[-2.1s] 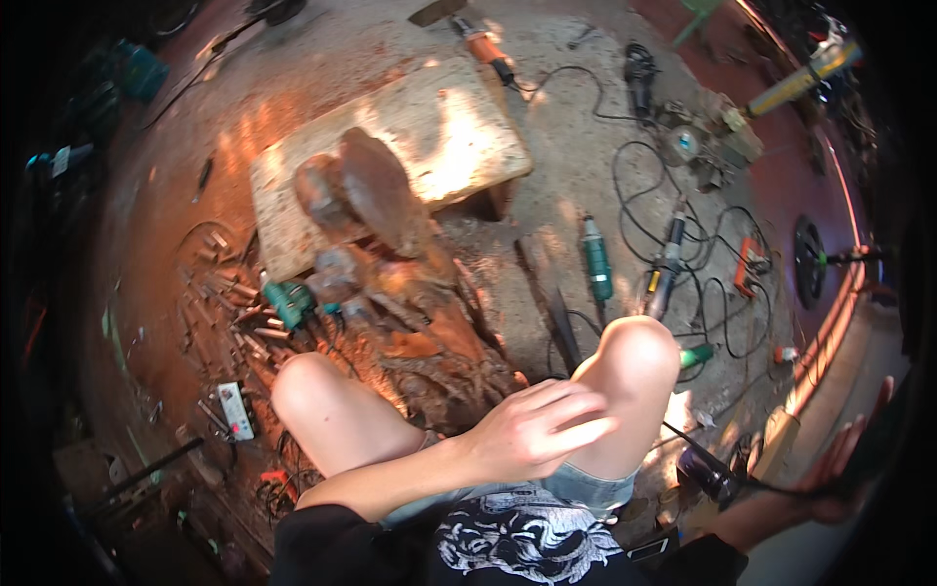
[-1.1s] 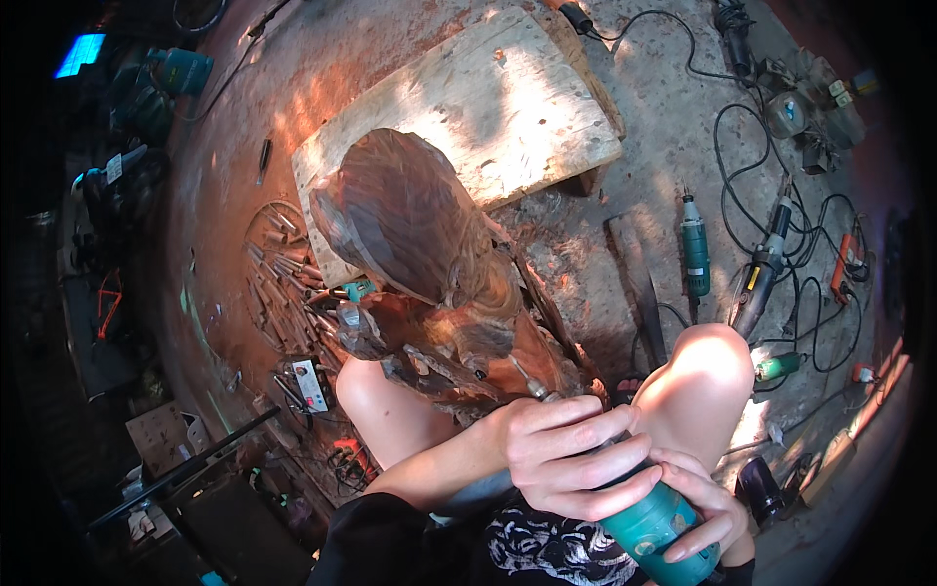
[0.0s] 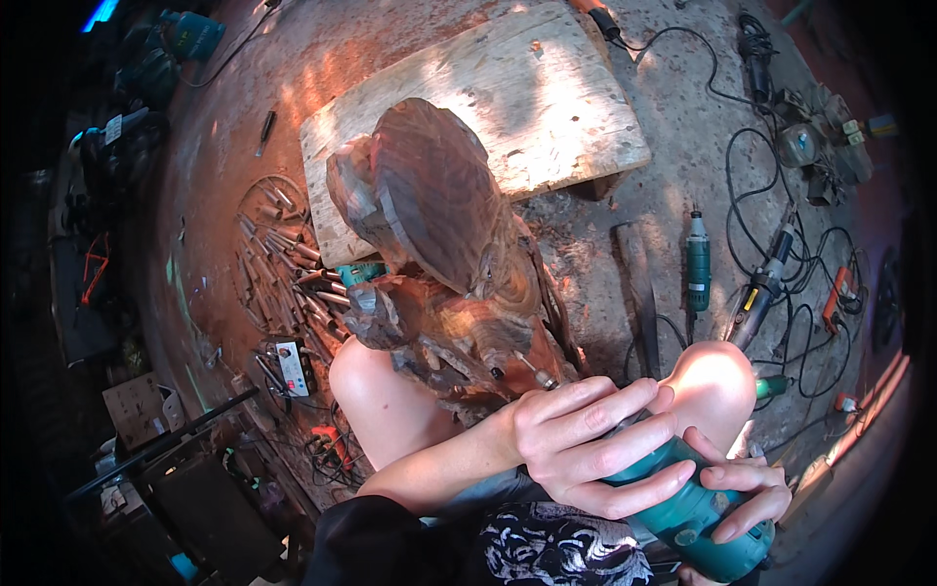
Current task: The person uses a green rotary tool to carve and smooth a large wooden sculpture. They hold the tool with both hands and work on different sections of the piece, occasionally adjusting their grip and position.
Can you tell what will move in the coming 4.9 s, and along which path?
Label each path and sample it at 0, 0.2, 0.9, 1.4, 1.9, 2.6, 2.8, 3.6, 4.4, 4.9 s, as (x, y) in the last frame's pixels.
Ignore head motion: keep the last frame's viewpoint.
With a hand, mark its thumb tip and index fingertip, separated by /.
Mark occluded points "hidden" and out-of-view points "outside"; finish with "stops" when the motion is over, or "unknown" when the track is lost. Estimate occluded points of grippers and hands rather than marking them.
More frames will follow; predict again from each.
dark green rotary tool: (668, 489) (668, 490) (662, 490) (692, 468) (688, 461) (685, 467) (687, 470) (696, 457) (621, 536) (601, 540)
left hand: (654, 403)/(688, 469) (653, 401)/(687, 471) (654, 408)/(678, 475) (675, 421)/(708, 412) (670, 421)/(698, 402) (672, 413)/(701, 406) (671, 414)/(703, 406) (672, 401)/(702, 381) (621, 512)/(641, 498) (623, 482)/(627, 492)
right hand: (653, 581)/(715, 536) outside/(716, 535) (647, 581)/(710, 540) (701, 566)/(759, 488) (699, 534)/(746, 485) (690, 574)/(745, 499) (707, 584)/(767, 490) (714, 577)/(775, 475) outside outside

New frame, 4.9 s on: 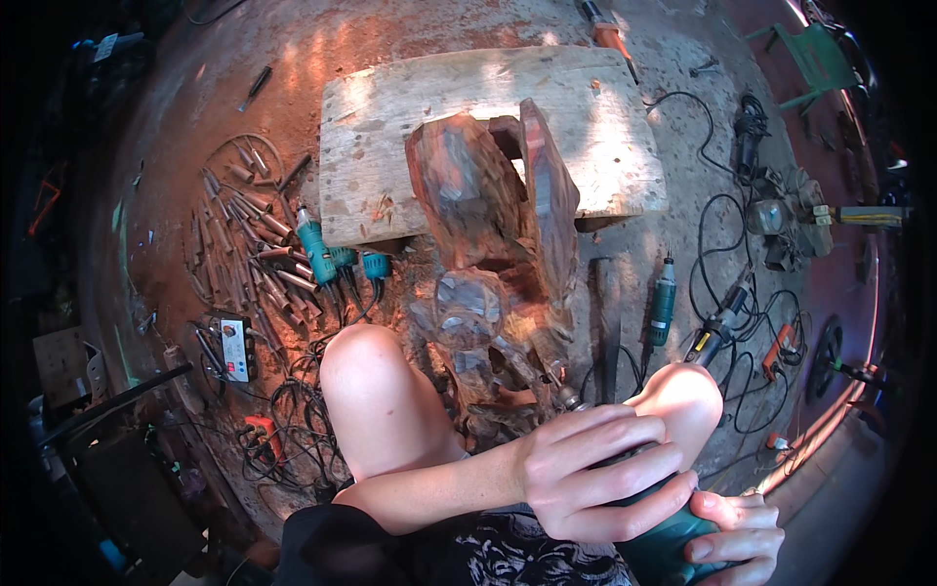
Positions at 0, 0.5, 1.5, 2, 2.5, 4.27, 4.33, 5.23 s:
dark green rotary tool: (653, 520) (655, 519) (662, 519) (644, 520) (646, 522) (600, 528) (600, 527) (589, 529)
left hand: (660, 471)/(684, 471) (652, 484)/(683, 464) (658, 494)/(690, 468) (660, 482)/(677, 473) (649, 490)/(676, 468) (614, 482)/(635, 485) (616, 480)/(637, 482) (610, 487)/(626, 481)
right hand: outside/(697, 585) outside outside outside outside (594, 584)/(604, 583) outside/(607, 582) outside

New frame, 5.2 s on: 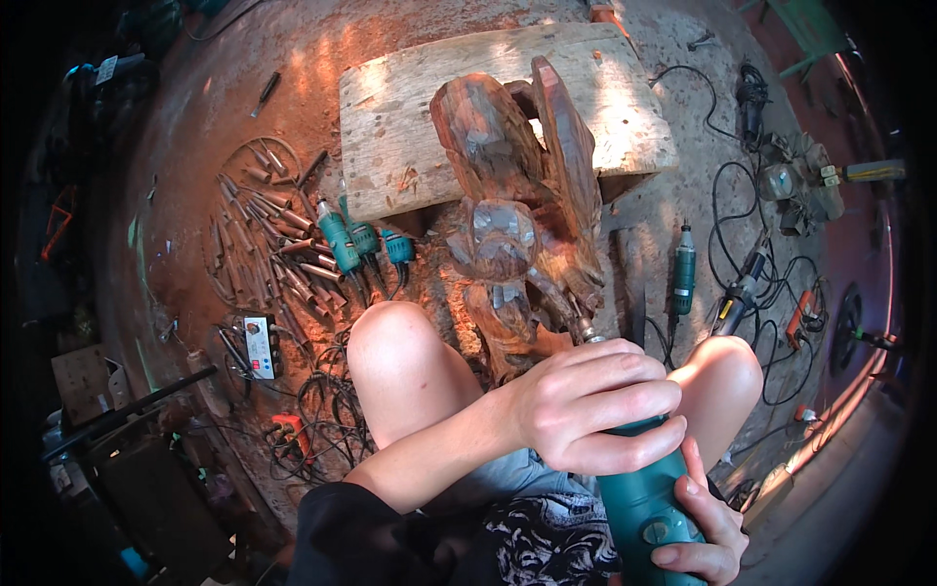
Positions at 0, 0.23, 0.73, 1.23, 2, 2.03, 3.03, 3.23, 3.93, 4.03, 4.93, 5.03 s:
dark green rotary tool: (638, 478) (639, 481) (645, 477) (639, 467) (645, 485) (646, 485) (620, 471) (615, 466) (615, 459) (618, 459) (630, 477) (626, 475)
left hand: (656, 433)/(673, 418) (659, 437)/(674, 422) (655, 436)/(674, 417) (658, 424)/(676, 410) (656, 444)/(674, 426) (657, 443)/(674, 426) (636, 417)/(660, 425) (637, 413)/(659, 419) (642, 403)/(662, 408) (641, 405)/(663, 407) (639, 438)/(660, 423) (639, 436)/(657, 421)
right hand: outside/(648, 548) outside/(648, 556) outside/(650, 551) (605, 573)/(650, 547) outside/(658, 555) (612, 585)/(658, 554) (606, 549)/(621, 529) (602, 552)/(615, 540) (604, 550)/(611, 535) (606, 549)/(613, 530) (624, 563)/(634, 548) (619, 563)/(629, 550)

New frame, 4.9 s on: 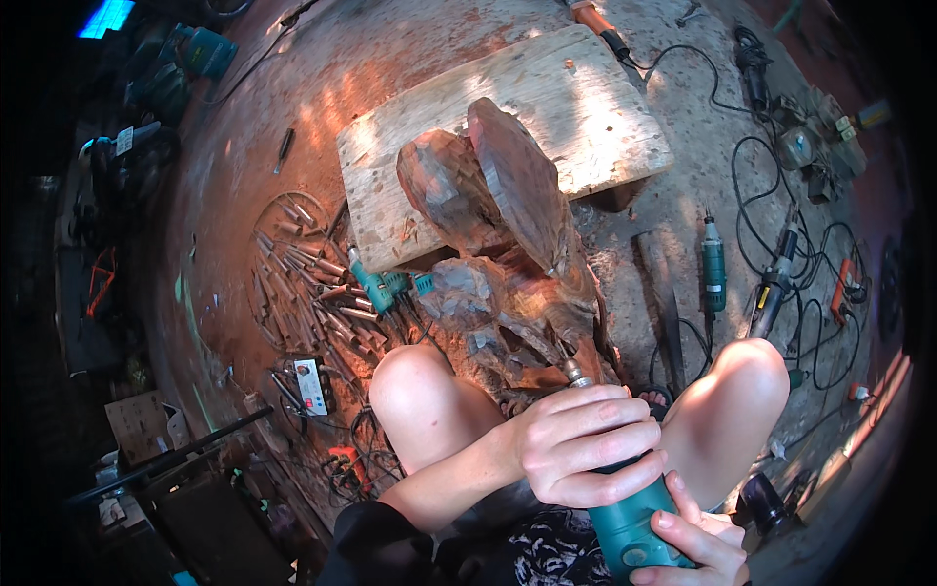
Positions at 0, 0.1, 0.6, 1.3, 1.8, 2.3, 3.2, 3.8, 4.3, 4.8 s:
dark green rotary tool: (627, 502) (622, 501) (611, 495) (634, 506) (651, 502) (664, 497) (649, 503) (640, 488) (651, 490) (659, 500)
left hand: (640, 463)/(655, 450) (638, 461)/(652, 448) (634, 461)/(647, 443) (651, 469)/(659, 450) (656, 466)/(668, 446) (665, 459)/(678, 442) (655, 460)/(668, 449) (644, 446)/(664, 437) (657, 441)/(675, 438) (664, 444)/(684, 450)
right hand: (623, 585)/(622, 575) (619, 585)/(616, 576) (607, 585)/(601, 578) outside outside/(668, 571) (656, 545)/(697, 552) (634, 570)/(675, 563) (612, 559)/(651, 570) (632, 559)/(671, 563) outside/(681, 554)

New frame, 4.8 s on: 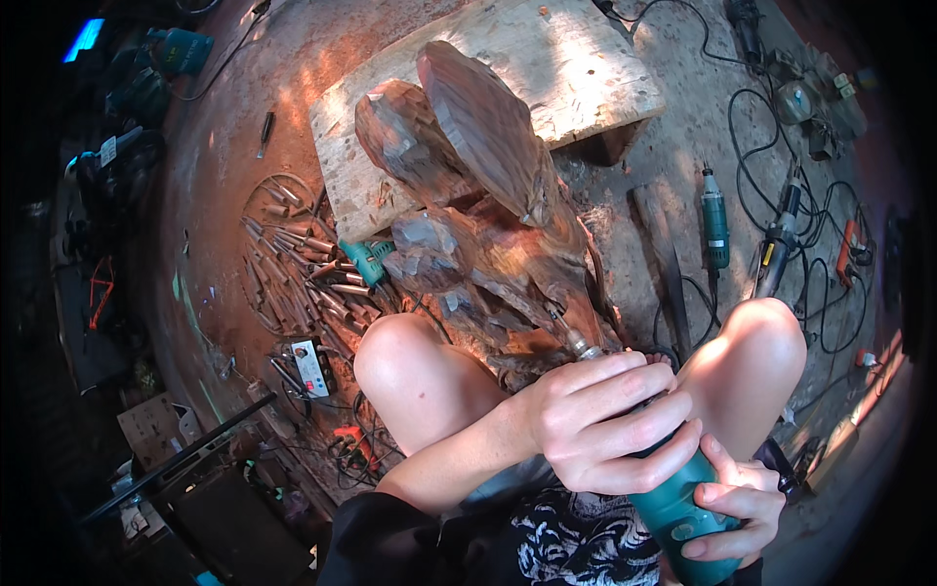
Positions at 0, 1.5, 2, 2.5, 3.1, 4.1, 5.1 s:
dark green rotary tool: (666, 478) (673, 491) (674, 505) (651, 497) (800, 378) hidden hidden
left hand: (670, 414)/(692, 422) (690, 432)/(705, 434) (682, 455)/(696, 452) (651, 458)/(692, 454) (815, 348)/(846, 356) (289, 317)/(284, 304) (385, 235)/(395, 237)
right hand: (657, 574)/(690, 539) (660, 553)/(700, 560) (662, 537)/(687, 511) (690, 574)/(696, 505) (769, 426)/(800, 369) (724, 343)/(731, 330) (847, 341)/(851, 322)

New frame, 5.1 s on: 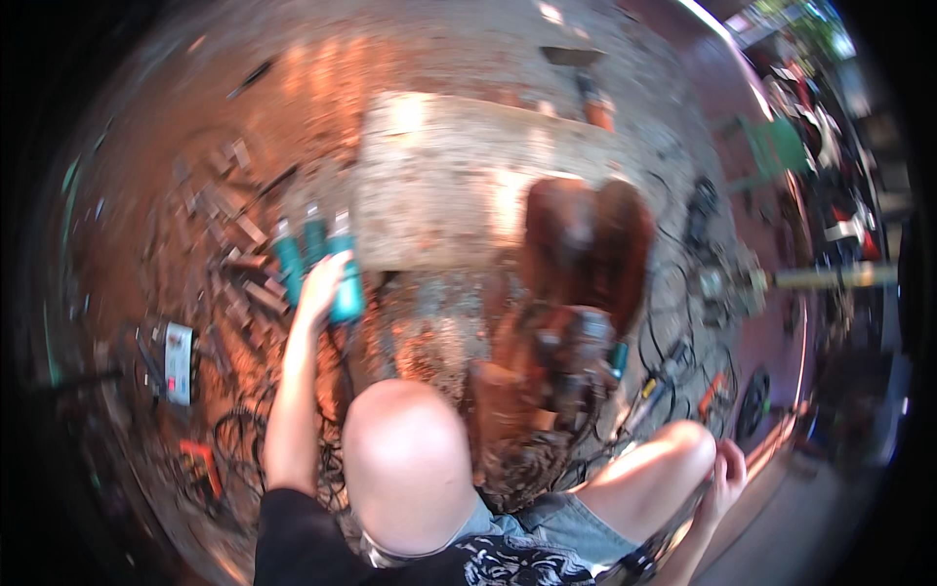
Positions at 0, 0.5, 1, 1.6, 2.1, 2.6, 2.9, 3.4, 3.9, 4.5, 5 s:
bright teal rotary tool: (344, 281) outside (644, 512) (611, 529) (610, 512) (618, 507) (619, 510) (621, 512) (625, 509) (643, 524) (687, 551)
left hand: (341, 257)/(343, 262) outside (622, 541)/(652, 542) (642, 515)/(660, 508) (636, 495)/(664, 478) (640, 481)/(663, 476) (643, 482)/(665, 476) (645, 496)/(663, 478) (647, 488)/(669, 478) (662, 520)/(675, 510) (690, 548)/(692, 536)
right hand: (719, 457)/(723, 445) outside/(545, 577) (653, 579)/(670, 505) outside/(663, 521) (608, 565)/(634, 507) (619, 567)/(663, 511) (622, 568)/(658, 517) (626, 571)/(653, 550) (632, 565)/(665, 517) (625, 555)/(671, 492) (577, 468)/(610, 413)

